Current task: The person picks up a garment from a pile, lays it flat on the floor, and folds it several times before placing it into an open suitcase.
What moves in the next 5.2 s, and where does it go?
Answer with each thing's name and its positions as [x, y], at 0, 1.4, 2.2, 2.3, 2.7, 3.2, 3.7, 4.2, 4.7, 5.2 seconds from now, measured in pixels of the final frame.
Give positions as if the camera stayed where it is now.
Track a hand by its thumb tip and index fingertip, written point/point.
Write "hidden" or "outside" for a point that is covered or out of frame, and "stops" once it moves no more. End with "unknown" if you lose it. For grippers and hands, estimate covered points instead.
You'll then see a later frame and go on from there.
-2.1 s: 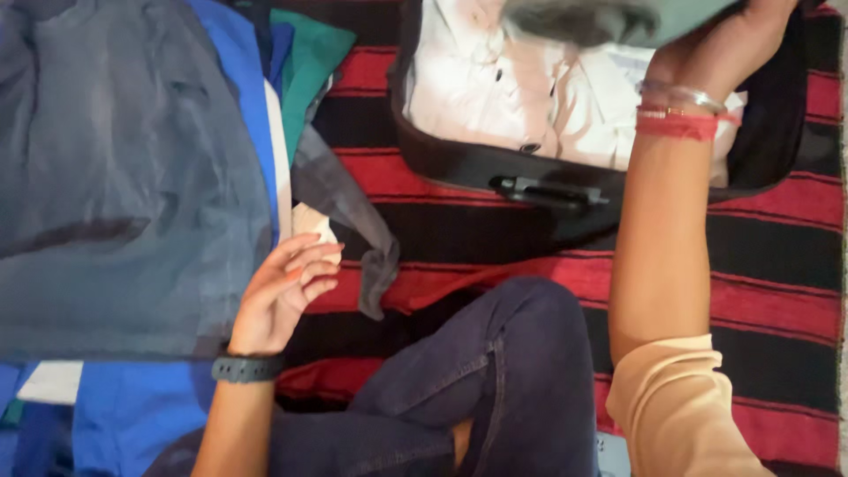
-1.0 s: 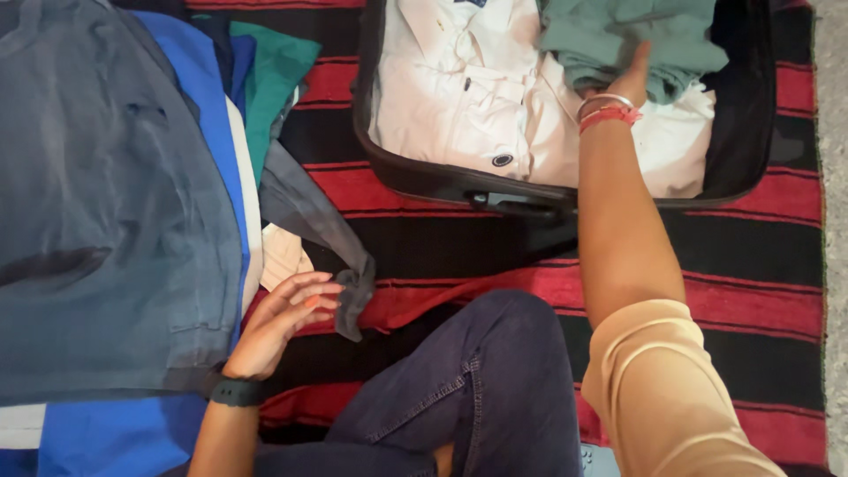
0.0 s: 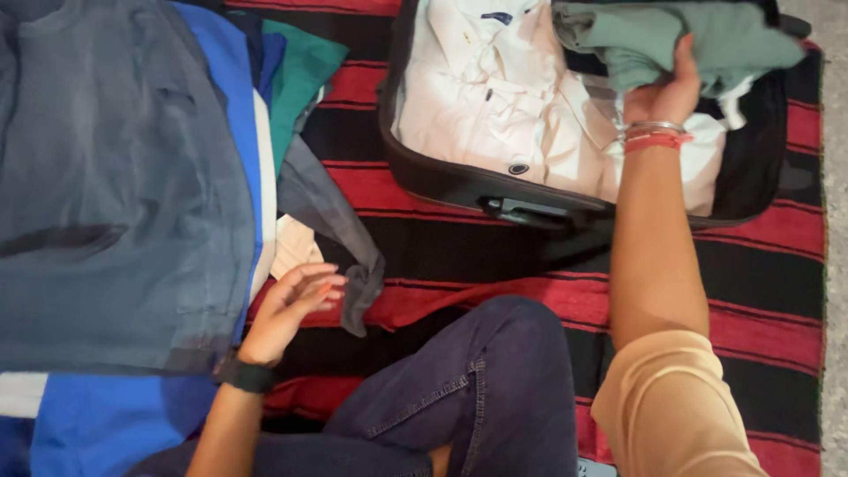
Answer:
sage green drawstring pants: [676, 42] [291, 264] [298, 275] [293, 273] [300, 265] [355, 237] [350, 252] [347, 236] [384, 218] [353, 245]
left hand: [323, 287]/[333, 268] [137, 311]/[172, 292] [179, 326]/[177, 316] [178, 319]/[173, 306] [179, 315]/[177, 296] [344, 260]/[312, 222] [286, 244]/[268, 246] [314, 238]/[274, 217] [355, 243]/[348, 246] [336, 272]/[317, 226]
right hand: [690, 35]/[672, 19] [403, 220]/[405, 196] [435, 281]/[430, 269] [420, 287]/[422, 278] [362, 277]/[384, 234] [349, 268]/[347, 258] [344, 294]/[341, 258] [312, 341]/[350, 272] [399, 261]/[396, 250] [432, 261]/[444, 235]

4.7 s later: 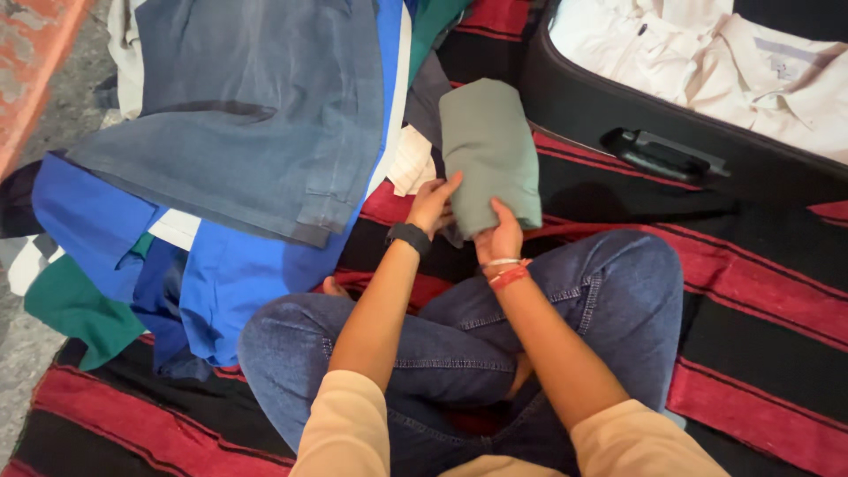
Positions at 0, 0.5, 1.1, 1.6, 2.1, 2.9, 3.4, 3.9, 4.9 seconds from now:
sage green drawstring pants: [489, 156] [463, 172] [503, 171] outside outside outside outside outside outside
left hand: [456, 177]/[445, 182] [441, 198]/[432, 149] [425, 196]/[431, 130] [396, 175]/[408, 165] [397, 181]/[407, 173] [405, 181]/[415, 174] [412, 200]/[404, 184] [421, 232]/[412, 191] [332, 229]/[315, 207]
right hand: [496, 203]/[493, 192] [539, 202]/[553, 180] [552, 190]/[555, 152] outside outside [841, 4]/outside [766, 21]/[843, 14] [705, 47]/[748, 32] [458, 268]/[458, 240]

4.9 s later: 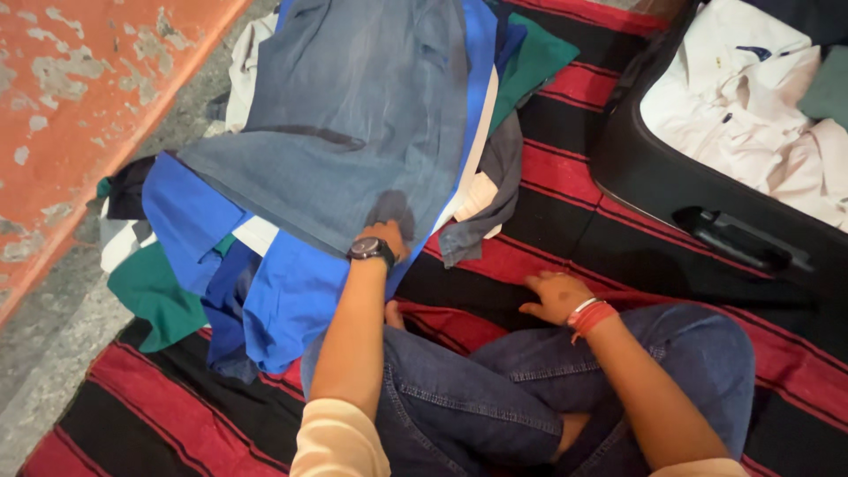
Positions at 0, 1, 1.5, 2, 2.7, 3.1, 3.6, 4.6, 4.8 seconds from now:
blue-gray long-sleeved shirt: [351, 113] [354, 116] [352, 117] [331, 123] [334, 125] [338, 120] [352, 132] [423, 176] [456, 164]
left hand: [406, 249]/[393, 227] [400, 241]/[387, 227] [403, 197]/[382, 194] [519, 272]/[515, 253] [389, 237]/[387, 234] [387, 222]/[387, 220] [510, 249]/[503, 246] [520, 294]/[501, 198] [467, 240]/[461, 209]
right hand: [521, 309]/[523, 283] [517, 313]/[519, 285] [517, 313]/[518, 285] [535, 242]/[506, 258] [650, 236]/[673, 195] [535, 262]/[529, 250] [536, 272]/[499, 256] [582, 248]/[573, 222] [638, 236]/[624, 210]

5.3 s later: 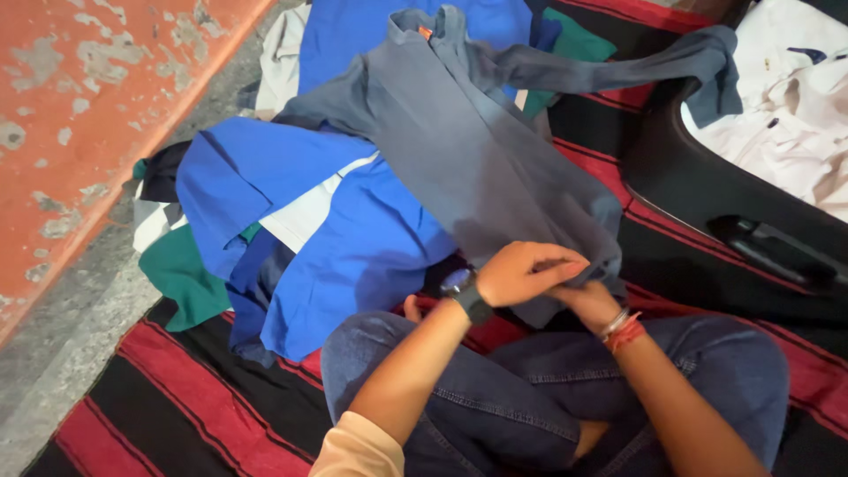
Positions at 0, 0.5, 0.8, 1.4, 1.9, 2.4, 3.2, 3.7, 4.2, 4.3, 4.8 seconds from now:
blue-gray long-sleeved shirt: [477, 166] [518, 180] [515, 183] [368, 252] [391, 306] [492, 215] [527, 165] [489, 170] [479, 177] [483, 180] [475, 196]
left hand: [578, 273]/[582, 259] [417, 165]/[427, 182] [359, 154]/[369, 140] [197, 258]/[207, 209] [204, 324]/[202, 280] [443, 230]/[427, 205] [481, 212]/[473, 207] [490, 295]/[478, 285] [534, 291]/[534, 277] [542, 333]/[527, 313] outside
right hand: [547, 287]/[541, 263] [685, 287]/[674, 248] [728, 244]/[708, 213] [764, 247]/[742, 231] [771, 232]/[739, 222] [588, 263]/[628, 233] [746, 18]/[755, 16] [594, 203]/[609, 198] [575, 275]/[572, 276] [603, 228]/[594, 232] [537, 249]/[532, 260]

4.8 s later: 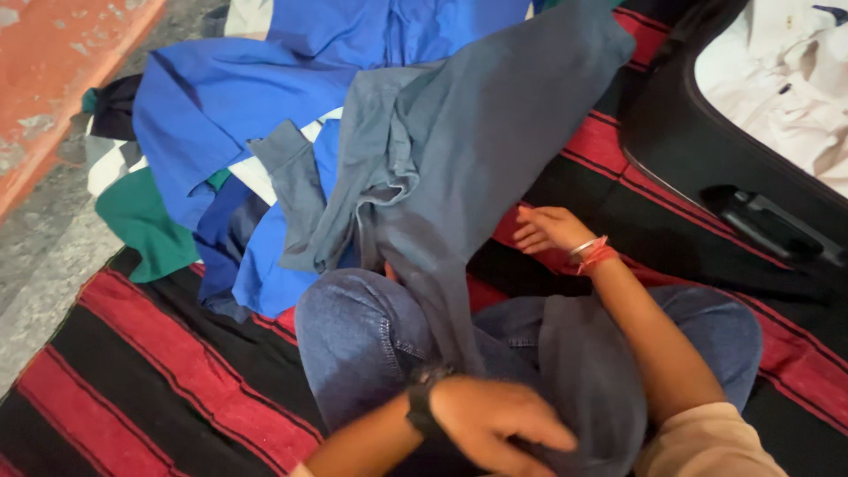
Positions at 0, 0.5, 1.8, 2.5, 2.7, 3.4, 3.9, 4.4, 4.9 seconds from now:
blue-gray long-sleeved shirt: [477, 146] [475, 144] outside [445, 112] [443, 119] [449, 121] [446, 73] [449, 79] [440, 75]
left hand: outside/[530, 452] [378, 387]/[366, 297] outside [281, 323]/[266, 280] [250, 316]/[235, 282] [264, 256]/[247, 262] [332, 98]/[303, 82] [279, 145]/[312, 159] [284, 124]/[240, 145]
right hand: [528, 207]/[521, 219] [622, 125]/[574, 109] outside [633, 224]/[630, 236] [657, 234]/[652, 250] [654, 208]/[640, 229] [612, 159]/[603, 152] [586, 174]/[588, 190] [601, 163]/[620, 159]

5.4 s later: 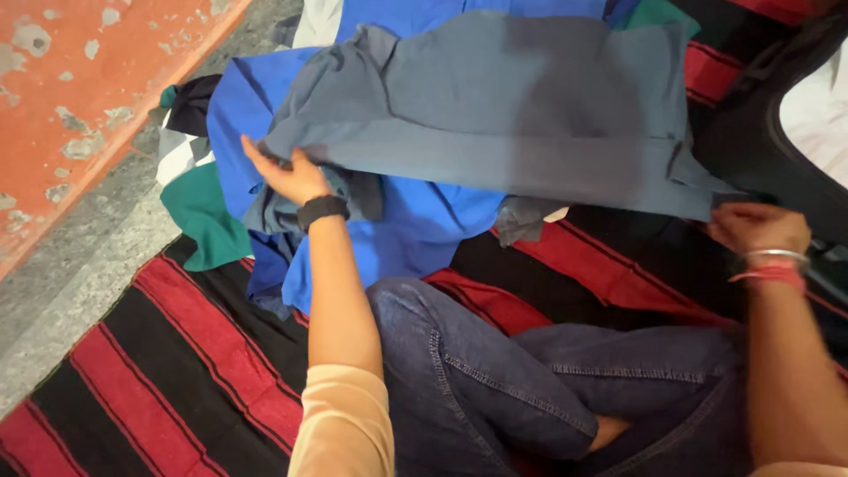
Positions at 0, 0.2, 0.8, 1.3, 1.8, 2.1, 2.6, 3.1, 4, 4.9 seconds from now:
blue-gray long-sleeved shirt: [490, 117] [487, 137] [510, 173] [501, 164] [500, 171] [501, 174] [520, 172] [518, 177] [527, 174] [524, 158]
left hand: [298, 152]/[250, 138] [300, 173]/[276, 145] [349, 179]/[302, 141] [414, 200]/[413, 190] [394, 145]/[384, 126] [352, 125]/[334, 105] [445, 175]/[436, 160] [385, 155]/[377, 151] [432, 129]/[424, 139] [566, 212]/[541, 161]
right hand: [720, 214]/[722, 213] [723, 267]/[717, 250] [705, 260]/[735, 237] [732, 268]/[739, 255] [726, 257]/[764, 247] [703, 252]/[726, 244] [699, 252]/[715, 252] [694, 250]/[702, 254] [711, 235]/[717, 238] [588, 250]/[591, 222]

